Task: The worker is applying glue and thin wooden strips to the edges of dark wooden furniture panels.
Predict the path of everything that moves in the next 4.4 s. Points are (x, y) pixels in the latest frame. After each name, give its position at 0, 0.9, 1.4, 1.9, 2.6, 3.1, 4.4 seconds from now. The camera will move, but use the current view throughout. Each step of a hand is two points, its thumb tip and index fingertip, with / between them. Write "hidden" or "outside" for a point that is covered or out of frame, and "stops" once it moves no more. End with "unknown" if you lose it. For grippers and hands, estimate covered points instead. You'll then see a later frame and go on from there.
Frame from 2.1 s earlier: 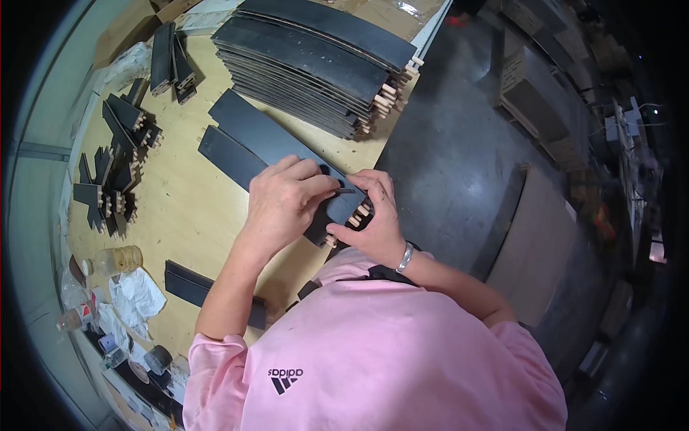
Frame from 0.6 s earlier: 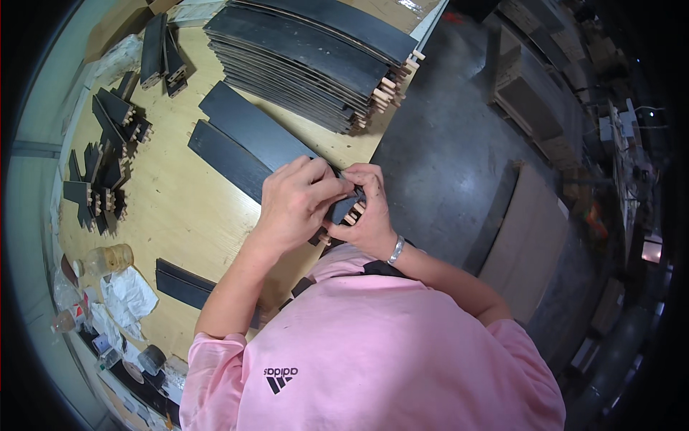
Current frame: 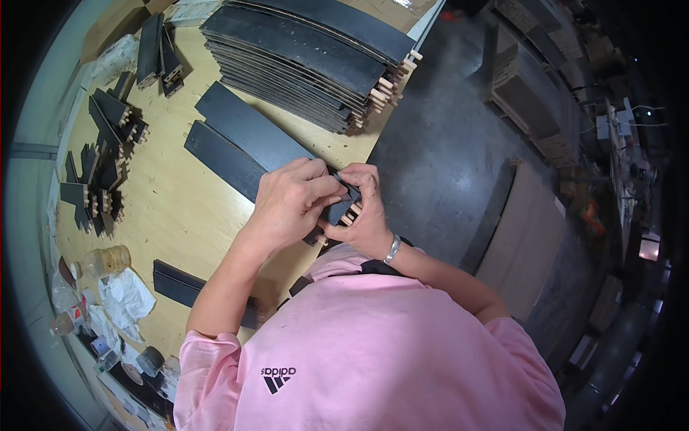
small dark scraper blade: (347, 194) (346, 197) (344, 193) hidden hidden (254, 199) (419, 283)
dark wooden panel with dowels: (269, 140) (269, 141) (271, 141) (273, 145) (276, 144) (267, 146) (448, 223)
left hand: (331, 196)/(336, 191) (328, 197)/(334, 192) (332, 200)/(337, 193) (338, 226)/(342, 222) (311, 203)/(313, 197) (254, 206)/(251, 204) (411, 286)/(412, 284)
right hand: (321, 221)/(342, 175) (322, 221)/(343, 176) (321, 220)/(344, 175) (322, 225)/(343, 179) (321, 220)/(344, 175) (311, 213)/(329, 138) (454, 215)/(430, 212)

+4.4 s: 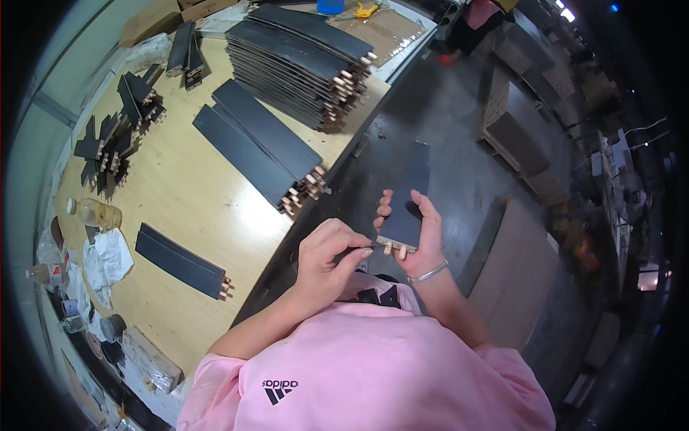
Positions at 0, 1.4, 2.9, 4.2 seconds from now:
small dark scraper blade: (372, 247) (426, 238) (418, 239) (417, 240)
dark wooden panel with dowels: (407, 201) (415, 214) (400, 216) (396, 218)
left hand: (365, 250)/(365, 246) (411, 244)/(418, 243) (413, 248)/(411, 244) (409, 247)/(408, 246)
right hand: (412, 192)/(390, 192) (423, 198)/(402, 204) (409, 196)/(391, 203) (406, 200)/(388, 207)

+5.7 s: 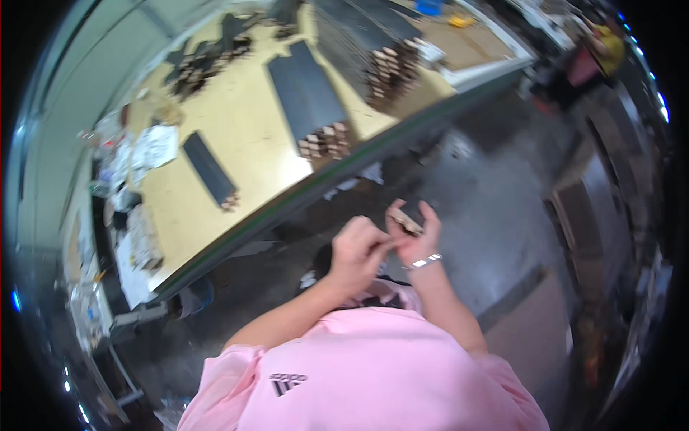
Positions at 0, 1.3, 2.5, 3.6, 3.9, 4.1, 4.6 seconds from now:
small dark scraper blade: (395, 241) (201, 227) (197, 193) (343, 132) hidden hidden hidden
dark wooden panel with dowels: (409, 215) (205, 150) stops
dark wooden panel with dowels: (318, 86) (318, 86) (318, 86) (317, 88) (324, 93) (322, 89) (329, 97)
left hand: (386, 243)/(383, 240) (199, 221)/(199, 223) (192, 187)/(194, 189) (330, 135)/(334, 126) (318, 99)/(322, 97) (321, 110)/(326, 109) (317, 79)/(322, 78)
right hand: (422, 202)/(406, 201) (227, 178)/(236, 160) (318, 118)/(334, 84) (325, 146)/(354, 122) (326, 147)/(355, 125) (327, 147)/(356, 125) (334, 149)/(360, 127)

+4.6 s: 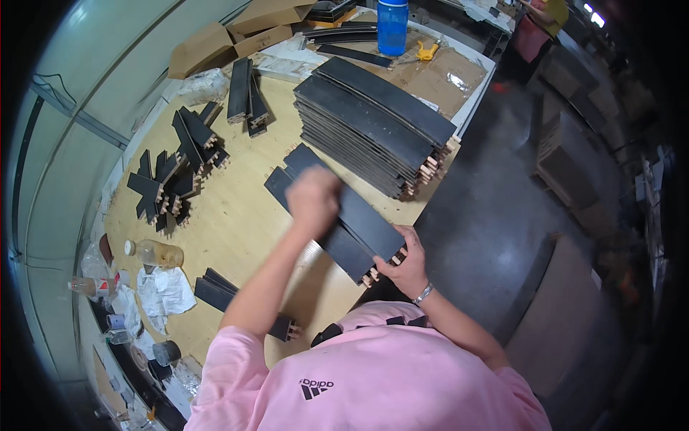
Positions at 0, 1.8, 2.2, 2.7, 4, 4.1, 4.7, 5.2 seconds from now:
small dark scraper blade: hidden (297, 226) hidden hidden (297, 275) (261, 282) (239, 310) (233, 309)
dark wooden panel with dowels: (347, 204) (353, 210) (345, 217) (347, 215) (300, 229) (248, 269) (207, 319) (196, 317)
left hand: (329, 189)/(334, 187) (300, 225)/(301, 223) (369, 256)/(367, 252) (323, 187)/(323, 186) (293, 287)/(289, 288) (261, 295)/(258, 298) (244, 316)/(245, 316) (241, 312)/(243, 312)
right hand: (376, 259)/(394, 228) (423, 229)/(399, 247) (416, 247)/(392, 261) (415, 252)/(391, 267) (356, 274)/(368, 242) (322, 292)/(330, 261) (271, 320)/(261, 288) (272, 326)/(258, 289)

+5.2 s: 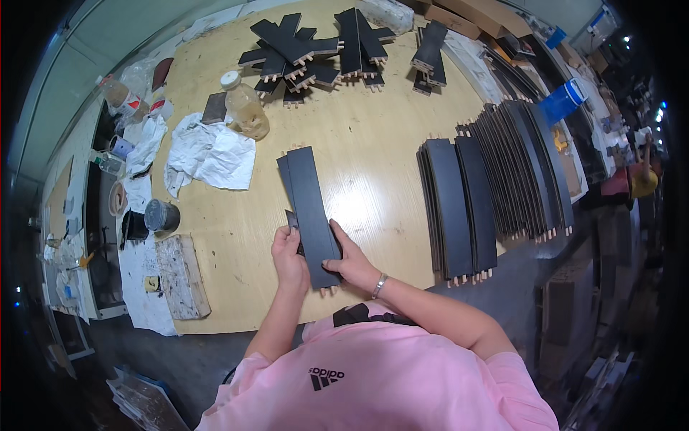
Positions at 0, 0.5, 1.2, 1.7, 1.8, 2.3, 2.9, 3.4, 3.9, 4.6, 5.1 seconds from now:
small dark scraper blade: (292, 222) (280, 200) (398, 153) (461, 132) hidden hidden hidden (451, 173) (464, 199) (479, 232) (438, 167)
dark wooden panel with dowels: (312, 217) (310, 203) stops
dark wooden panel with dowels: (477, 203) (477, 203) (468, 209) (466, 206) (464, 208) (467, 204) (469, 202) (472, 225) (466, 225) (467, 225) (472, 224)
left hand: (298, 231)/(301, 231) (283, 210)/(285, 209) (460, 156)/(461, 156) (456, 136)/(456, 136) (461, 188)/(465, 187) (467, 203)/(467, 203) (466, 255)/(471, 254) (442, 180)/(438, 181) (457, 161)/(457, 161) (467, 216)/(467, 215) (431, 171)/(426, 174)
right hand: (322, 264)/(330, 219) (403, 254)/(420, 216) (456, 263)/(481, 252) (451, 265)/(478, 255) (450, 265)/(477, 255) (451, 264)/(477, 254) (456, 264)/(481, 253) (492, 284)/(467, 284) (481, 286)/(452, 291) (482, 286)/(452, 291) (487, 283)/(471, 288)

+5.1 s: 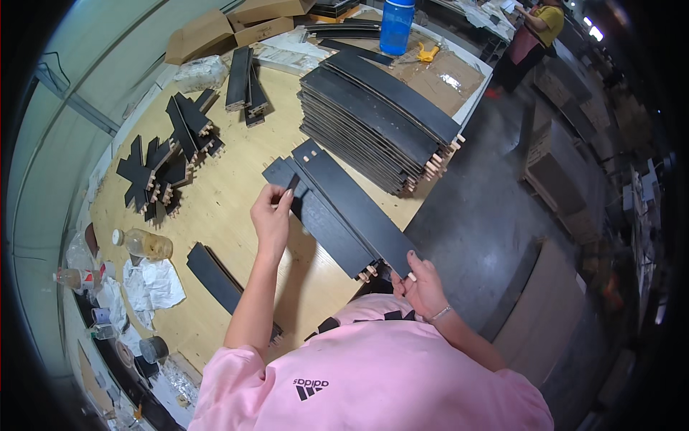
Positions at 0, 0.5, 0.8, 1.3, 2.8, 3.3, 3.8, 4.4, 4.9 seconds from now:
small dark scraper blade: (292, 184) (301, 234) (303, 238) (304, 249) (269, 185) (255, 212) (261, 182) (269, 178) (268, 168)
dark wooden panel with dowels: (323, 219) (323, 219) (323, 219) (316, 226) (207, 242) stops
dark wooden panel with dowels: hidden hidden hidden hidden (329, 222) (320, 244) (322, 229) (325, 224) (324, 223)
left hand: (289, 193)/(286, 198) (296, 231)/(302, 234) (298, 233)/(302, 235) (299, 243)/(303, 247) (270, 177)/(271, 181) (255, 207)/(259, 210) (264, 182)/(268, 185) (271, 189)/(269, 190) (273, 181)/(268, 184)
right hand: (411, 251)/(399, 264) (399, 210)/(390, 207) (357, 191)/(344, 204) (341, 213)/(336, 203) (424, 263)/(410, 271) (396, 293)/(390, 285) (389, 283)/(392, 277) (380, 280)/(378, 286) (375, 280)/(369, 287)

